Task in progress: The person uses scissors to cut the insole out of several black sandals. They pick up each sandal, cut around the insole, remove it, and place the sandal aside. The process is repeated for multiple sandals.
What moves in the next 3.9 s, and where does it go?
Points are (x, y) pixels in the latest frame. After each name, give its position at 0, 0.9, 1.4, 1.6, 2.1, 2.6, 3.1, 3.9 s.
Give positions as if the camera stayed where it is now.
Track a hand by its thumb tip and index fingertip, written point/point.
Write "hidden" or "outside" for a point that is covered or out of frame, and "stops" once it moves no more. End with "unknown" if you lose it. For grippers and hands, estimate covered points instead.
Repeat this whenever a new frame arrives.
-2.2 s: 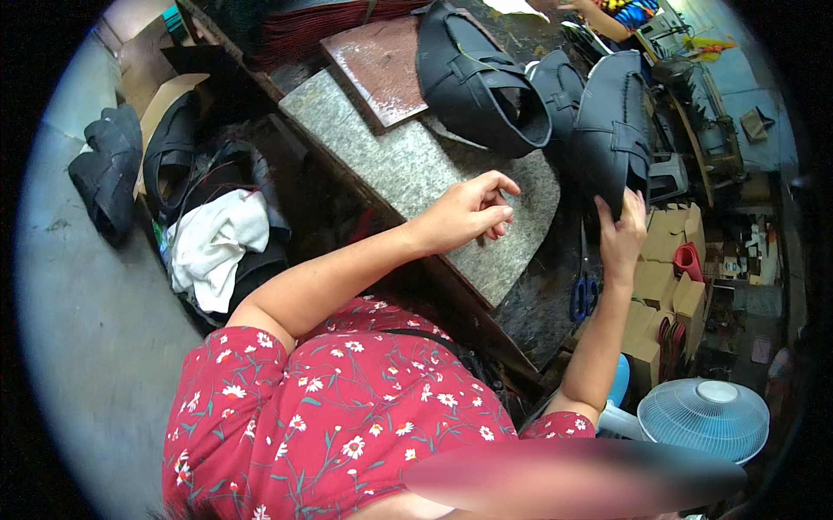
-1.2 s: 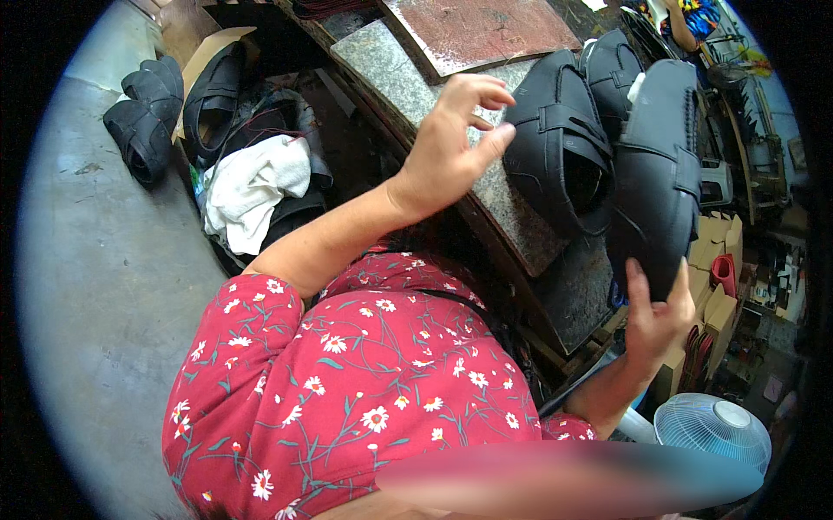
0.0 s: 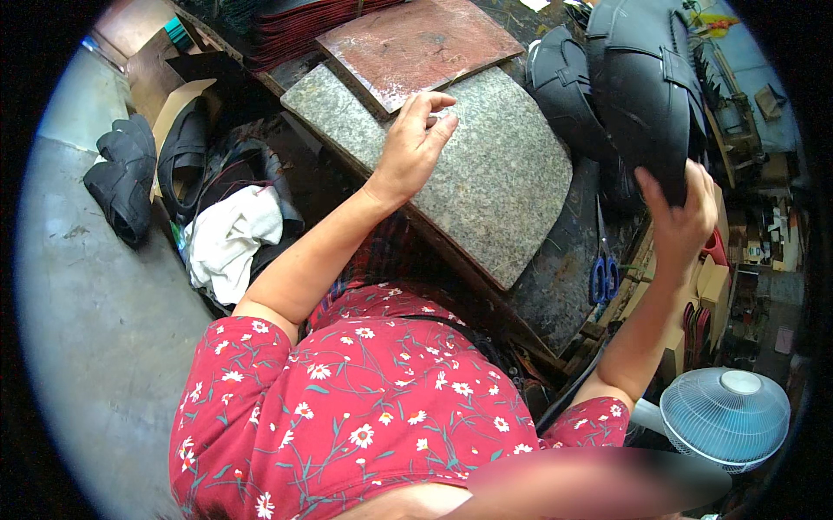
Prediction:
black loafer upper: (644, 91) (599, 93) (581, 70) (577, 72) (581, 78) (596, 85) (597, 76) (485, 45)
nested stack of black uppers: (562, 88) (555, 86) (549, 64) (544, 64) (541, 64) (550, 65) (553, 64) (557, 60)
small stack of black uppers: (622, 188) (622, 188) (622, 188) (622, 188) (622, 188) (622, 188) (622, 188) (652, 176)
left hand: (452, 117)/(452, 102) (461, 126)/(457, 114) (457, 131)/(456, 115) (457, 133)/(456, 117) (460, 142)/(456, 124) (455, 140)/(453, 123) (442, 126)/(426, 83) (438, 129)/(432, 87)
right hand: (641, 169)/(673, 156) (637, 157)/(651, 145) (591, 147)/(601, 110) (586, 156)/(592, 119) (568, 170)/(565, 133) (562, 125)/(588, 106) (543, 102)/(565, 66) (605, 137)/(636, 133)

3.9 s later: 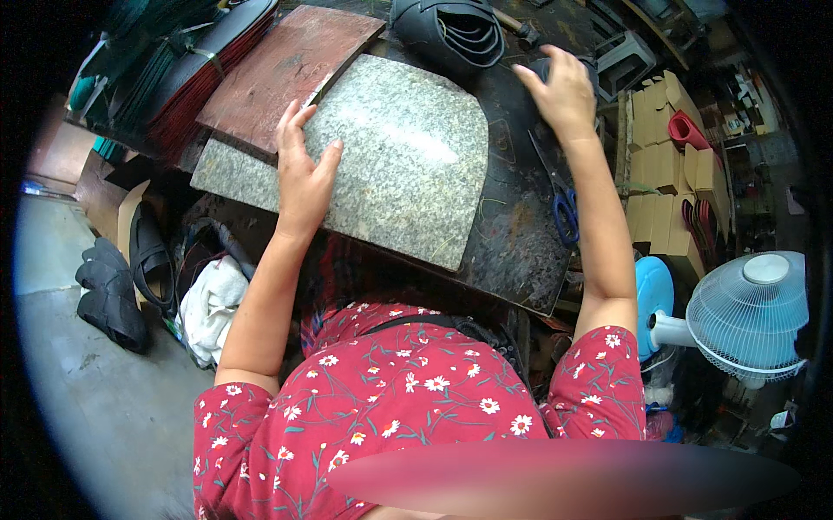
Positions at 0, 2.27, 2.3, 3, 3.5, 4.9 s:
small stack of black uppers: (562, 81) (463, 38) stops
black upper with red and white lining: (151, 255) (151, 255) (151, 255) (126, 266) (356, 160) (387, 179)
blue-handled scissors: (558, 195) (558, 195) (558, 195) (558, 195) (558, 195) (440, 121)
left hand: (336, 141)/(312, 107) (185, 267)/(153, 271) (170, 270)/(133, 277) (145, 316)/(126, 314) (307, 175)/(269, 136) (335, 149)/(332, 142)
right hand: (515, 66)/(547, 47) (407, 190)/(398, 144) (408, 191)/(399, 145) (413, 187)/(400, 140) (539, 166)/(537, 142) (497, 147)/(476, 84)

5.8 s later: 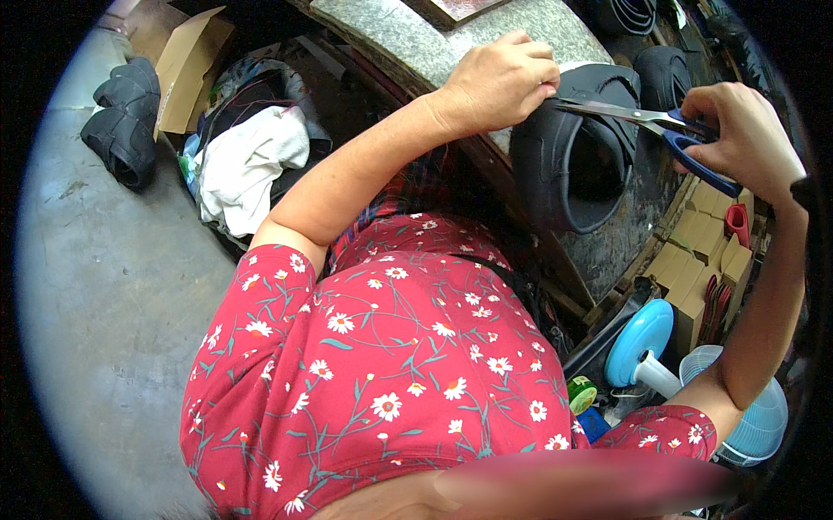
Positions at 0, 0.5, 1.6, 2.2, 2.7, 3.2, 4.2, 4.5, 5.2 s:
black upper with red and white lining: (577, 147) (598, 151) (502, 114) (507, 118) (506, 122) (535, 139) (562, 96) (562, 135) (547, 143)
blue-handled scissors: (661, 123) (720, 151) (604, 200) (612, 195) (619, 188) (617, 175) (608, 232) (591, 217) (592, 221)
left hand: (549, 91)/(546, 83) (536, 206)/(584, 140) (566, 86)/(561, 73) (580, 77)/(574, 67) (585, 78)/(578, 68) (602, 18)/(589, 4) (504, 20)/(474, 35) (541, 83)/(551, 69) (490, 127)/(494, 124)
right hand: (690, 149)/(704, 118) (722, 183)/(735, 168) (597, 224)/(605, 221) (599, 213)/(611, 215) (607, 203)/(614, 208) (611, 197)/(625, 210) (602, 242)/(619, 231) (586, 236)/(612, 230) (582, 236)/(603, 226)

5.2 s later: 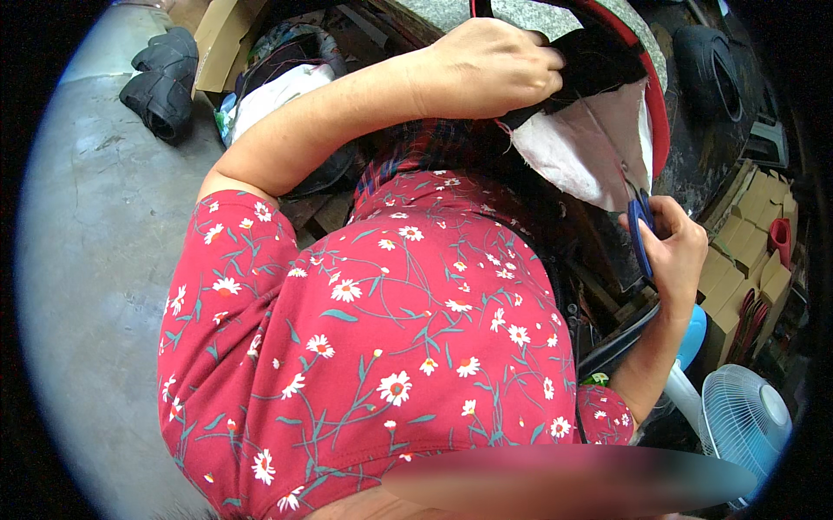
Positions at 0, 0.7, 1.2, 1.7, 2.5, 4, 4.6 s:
black upper with red and white lining: (588, 110) (596, 105) (631, 45) (613, 119) (602, 122) (624, 113) (722, 88)
blue-handled scissors: (634, 201) (615, 186) (664, 168) (666, 188) (678, 173) (663, 167) (689, 198)
left hand: (528, 87)/(531, 83) (556, 58)/(567, 52) outside (631, 37)/(641, 36) (627, 69)/(630, 66) (667, 62)/(666, 51) (635, 102)/(668, 91)
right hand: (623, 216)/(645, 209) (608, 211)/(645, 204) (653, 183)/(673, 195) (657, 205)/(680, 208) (675, 207)/(698, 199) (652, 197)/(678, 201) (686, 205)/(698, 210)

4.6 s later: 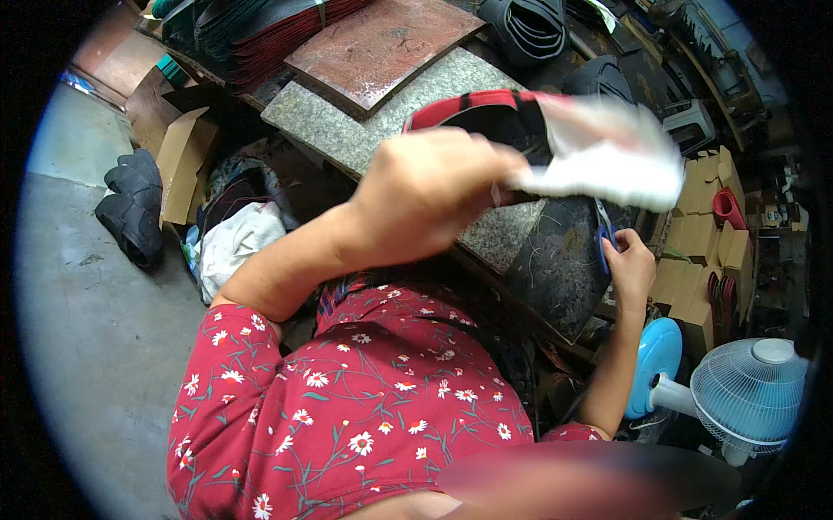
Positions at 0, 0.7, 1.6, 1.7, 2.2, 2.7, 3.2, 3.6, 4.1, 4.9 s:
black upper with red and white lining: (547, 146) (499, 169) (523, 176) (530, 191) (763, 205) (638, 145) (616, 149) stops
long stack of black uppers: (131, 208) (131, 208) (131, 208) (131, 208) (131, 208) (131, 208) (131, 208) (131, 208) (146, 198) hidden
blue-handled scissors: (604, 234) (584, 201) stops
left hand: (491, 193)/(510, 173) (454, 164)/(465, 152) (415, 145)/(425, 108) (422, 155)/(440, 122) (440, 170)/(446, 154) (451, 170)/(452, 156) (296, 161)/(294, 147) (157, 202)/(125, 216) (140, 211)/(132, 223) (152, 214)/(117, 215)
right hand: (605, 241)/(618, 239) (499, 281)/(515, 250) (515, 283)/(540, 264) (536, 306)/(564, 278) (745, 257)/(746, 258) (637, 165)/(650, 164) (555, 234)/(572, 191) (553, 229)/(565, 190) (564, 226)/(575, 192) unknown

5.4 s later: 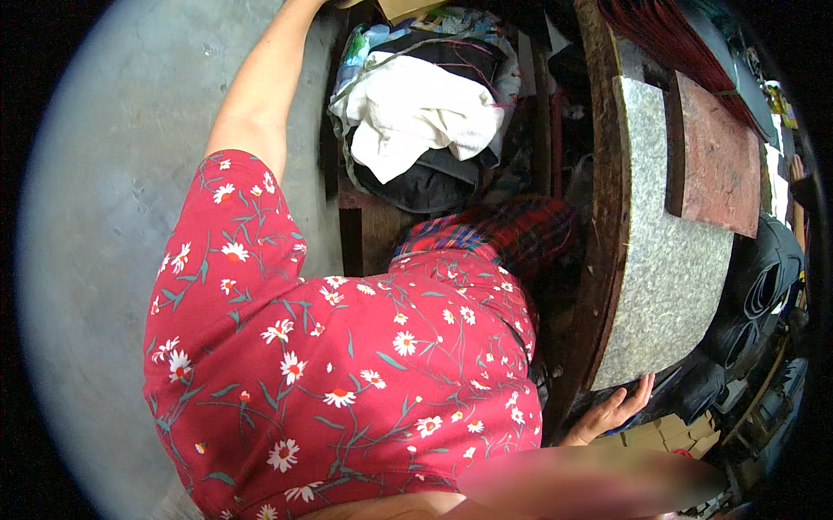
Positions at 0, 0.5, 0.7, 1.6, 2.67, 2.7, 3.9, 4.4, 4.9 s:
long stack of black uppers: hidden outside outside outside (678, 324) (674, 328) (706, 264) (708, 303) (684, 290)
blue-handled scissors: (606, 455) (606, 455) (606, 455) (606, 455) (606, 455) (606, 455) (606, 455) (626, 416) (629, 443)
left hand: outside outside outside outside (602, 357)/(638, 380) (603, 359)/(644, 386) (621, 323)/(687, 300) (642, 316)/(681, 284) (703, 309)/(711, 300)
right hand: (625, 389)/(647, 375) (626, 387)/(648, 374) (627, 388)/(649, 376) (640, 382)/(663, 370) (607, 374)/(632, 368) (607, 374)/(633, 367) (681, 312)/(707, 301) (592, 399)/(608, 403) (604, 408)/(615, 401)

